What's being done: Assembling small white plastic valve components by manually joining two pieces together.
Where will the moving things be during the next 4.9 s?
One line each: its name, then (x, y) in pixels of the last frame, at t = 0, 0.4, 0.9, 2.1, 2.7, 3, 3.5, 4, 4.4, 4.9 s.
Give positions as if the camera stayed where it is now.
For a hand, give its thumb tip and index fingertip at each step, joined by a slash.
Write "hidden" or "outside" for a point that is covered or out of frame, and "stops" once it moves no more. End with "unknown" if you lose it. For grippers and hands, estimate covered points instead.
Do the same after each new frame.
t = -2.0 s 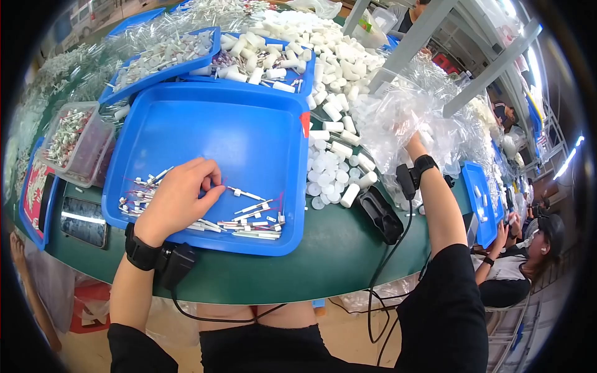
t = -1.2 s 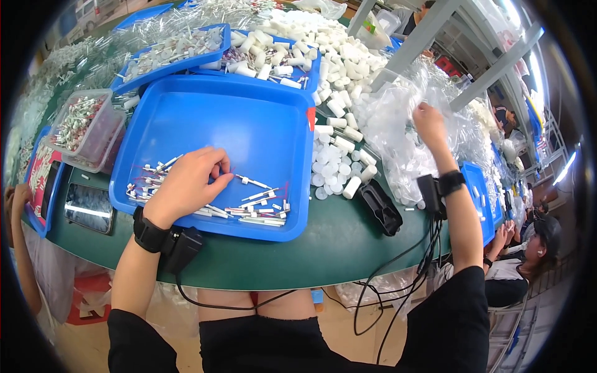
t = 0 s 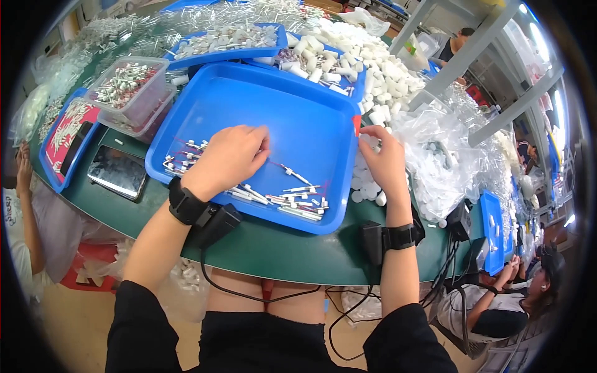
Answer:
white valve stem with red wire: (295, 174) (273, 160) (276, 160) (286, 156) (293, 164) (297, 156) (305, 162) (304, 162) (307, 158) (326, 136)
translucent round valve cap: hidden (384, 133) (321, 154) (315, 156) (305, 166) (313, 161) (316, 161) (314, 160) (315, 154) (342, 140)
left hand: (266, 154)/(260, 149) (286, 145)/(290, 141) (283, 139)/(295, 154) (299, 158)/(300, 153) (297, 174)/(304, 144) (282, 153)/(301, 135) (290, 162)/(298, 158) (289, 163)/(297, 158) (293, 160)/(300, 155) (389, 258)/(384, 245)
right hand: (361, 141)/(364, 132) (379, 134)/(381, 122) (322, 155)/(321, 141) (315, 167)/(322, 143) (308, 175)/(312, 156) (311, 174)/(313, 151) (316, 167)/(311, 148) (311, 169)/(309, 149) (314, 163)/(310, 146) (334, 145)/(344, 135)

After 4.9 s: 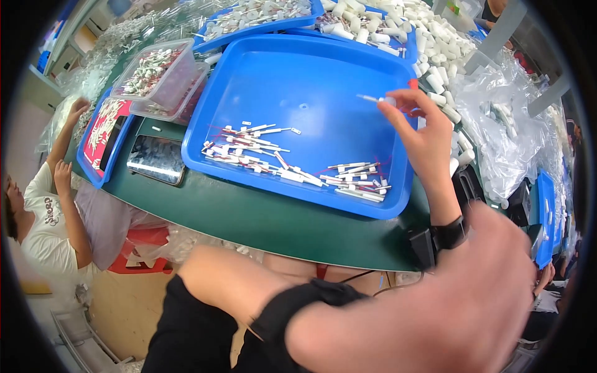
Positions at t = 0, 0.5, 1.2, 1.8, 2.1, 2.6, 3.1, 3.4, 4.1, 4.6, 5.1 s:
white valve stem with red wire: (371, 99) (349, 85) stops
translucent round valve cap: (390, 102) (349, 99) stops
white valve stem with red wire: hidden (331, 170) (356, 107) (344, 109) (338, 110) (327, 112) (347, 115) (358, 118) (346, 109) (357, 116) (357, 121)
translucent round valve cap: hidden hidden hidden hidden (423, 86) (378, 108) (375, 116) (375, 117) (376, 114) (378, 112) (371, 119)
left hand: (451, 249)/(447, 234) (461, 274)/(454, 266) (345, 97)/(355, 97) (298, 61)/(310, 58) (352, 112)/(352, 113) (352, 110)/(354, 108) (346, 120)/(350, 116) (351, 124)/(352, 118) (338, 112)/(342, 97) (350, 117)/(353, 116) (347, 120)/(352, 119)
right hand: (382, 109)/(391, 96) (336, 171)/(330, 156) (354, 117)/(355, 111) (416, 114)/(419, 103) (411, 94)/(411, 79) (375, 120)/(379, 102) (370, 129)/(374, 104) (368, 129)/(373, 101) (370, 130)/(372, 105) (374, 124)/(369, 104) (367, 130)/(365, 114)

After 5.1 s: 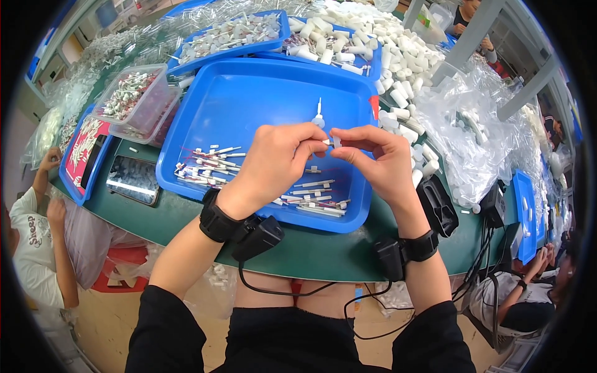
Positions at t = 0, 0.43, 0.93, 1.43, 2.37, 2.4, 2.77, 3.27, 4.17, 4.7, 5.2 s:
white valve stem with red wire: (326, 142) (328, 140) (305, 123) (253, 136) stops
translucent round valve cap: (337, 141) (337, 138) (314, 122) (242, 147) stops
white valve stem with red wire: hidden hidden (314, 183) (326, 182) (322, 141) (323, 139) hidden hidden (308, 139) (318, 139) (328, 139)
translucent round valve cap: hidden hidden hidden hidden (350, 122) (348, 124) (354, 123) (353, 119) (337, 134) (336, 137) (344, 130)
left hand: (318, 141)/(323, 140) (318, 142)/(324, 140) (307, 126)/(305, 123) (321, 181)/(316, 176) (328, 144)/(335, 140) (326, 141)/(334, 139) (327, 133)/(336, 139) (321, 130)/(329, 136) (325, 137)/(324, 136) (324, 140)/(326, 135) (320, 146)/(338, 123)
right hand: (337, 150)/(336, 135) (335, 148)/(334, 134) (356, 122)/(371, 102) (393, 140)/(402, 143) (361, 125)/(363, 118) (355, 130)/(356, 119) (356, 132)/(351, 111) (357, 124)/(351, 107) (334, 145)/(336, 129) (333, 147)/(336, 129) (341, 140)/(346, 120)

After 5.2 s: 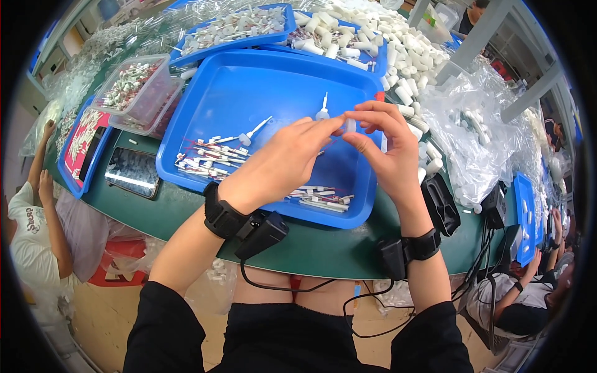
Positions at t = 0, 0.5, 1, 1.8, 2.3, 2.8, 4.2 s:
white valve stem with red wire: (334, 134) hidden hidden (330, 135) (334, 135) (336, 131) (301, 124)
translucent round valve cap: (350, 125) (349, 126) (345, 130) (345, 133) (345, 134) (344, 128) (308, 121)
left hand: (324, 141)/(344, 118) (332, 135)/(329, 133) (328, 139)/(332, 134) (324, 138)/(341, 106) (325, 135)/(333, 133) (325, 133)/(333, 130) (313, 143)/(341, 132)
right hand: (346, 136)/(352, 115) (347, 139)/(347, 119) (343, 140)/(344, 121) (342, 144)/(343, 120) (343, 144)/(342, 127) (341, 141)/(344, 122) (357, 142)/(354, 134)

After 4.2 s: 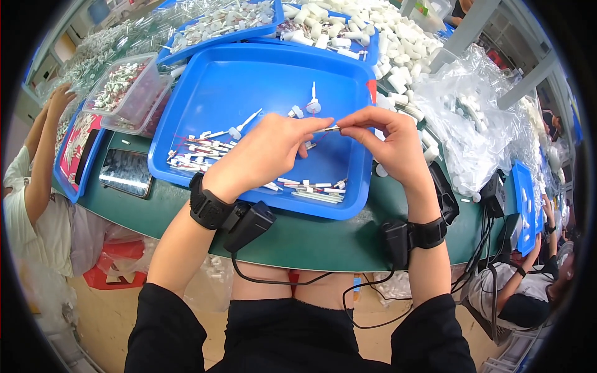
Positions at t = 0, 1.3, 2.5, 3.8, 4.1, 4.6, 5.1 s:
white valve stem with red wire: (326, 130) (330, 104) (314, 113) hidden (302, 123) (317, 122) (325, 123)
left hand: (304, 134)/(332, 121) (306, 109)/(305, 109) (305, 128)/(297, 139) (324, 117)/(321, 137) (322, 120)/(320, 131) (312, 127)/(323, 119) (312, 121)/(317, 123)
right hand: (348, 131)/(346, 123) (364, 107)/(362, 97) (399, 107)/(401, 100) (344, 128)/(343, 106) (342, 130)/(341, 107) (337, 131)/(335, 110) (338, 133)/(336, 117)

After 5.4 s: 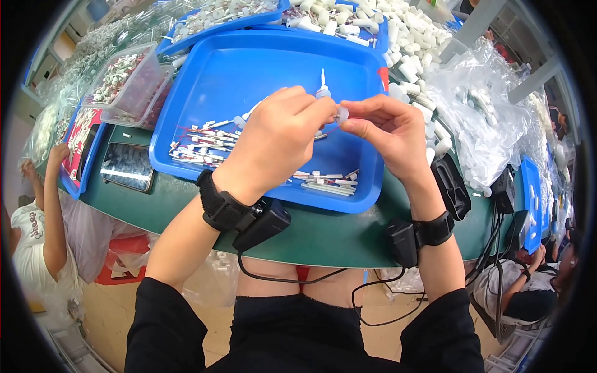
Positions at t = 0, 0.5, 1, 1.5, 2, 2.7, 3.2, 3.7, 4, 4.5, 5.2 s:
white valve stem with red wire: (335, 117) (307, 107) (278, 99) (278, 99) (278, 99) (278, 99) (278, 99) (278, 99) (278, 99) (278, 99) hidden
translucent round valve cap: (341, 114) (304, 113) (267, 113) hidden hidden hidden hidden hidden hidden hidden hidden
white valve stem with red wire: hidden hidden (327, 165) (329, 104) (315, 108) (331, 110) (315, 101) (337, 108) (336, 109) (334, 112) (332, 114)
translucent round valve cap: hidden hidden (394, 125) (373, 105) (373, 119) (378, 118) (383, 105) (350, 112) (344, 115) (342, 116) (340, 112)
left hand: (317, 116)/(330, 114) (304, 100)/(302, 93) (320, 165)/(315, 160) (328, 97)/(338, 103) (333, 112)/(339, 98) (326, 116)/(331, 101) (319, 104)/(332, 106) (330, 113)/(333, 111) (326, 120)/(325, 118) (320, 125)/(332, 115) (317, 113)/(327, 109)
right hand: (347, 124)/(344, 110) (394, 93)/(399, 88) (399, 120)/(406, 121) (373, 99)/(364, 95) (351, 120)/(346, 123) (347, 121)/(341, 109) (380, 109)/(366, 90) (347, 123)/(348, 101) (344, 126)/(342, 101) (343, 128)/(343, 99) (340, 122)/(342, 106)

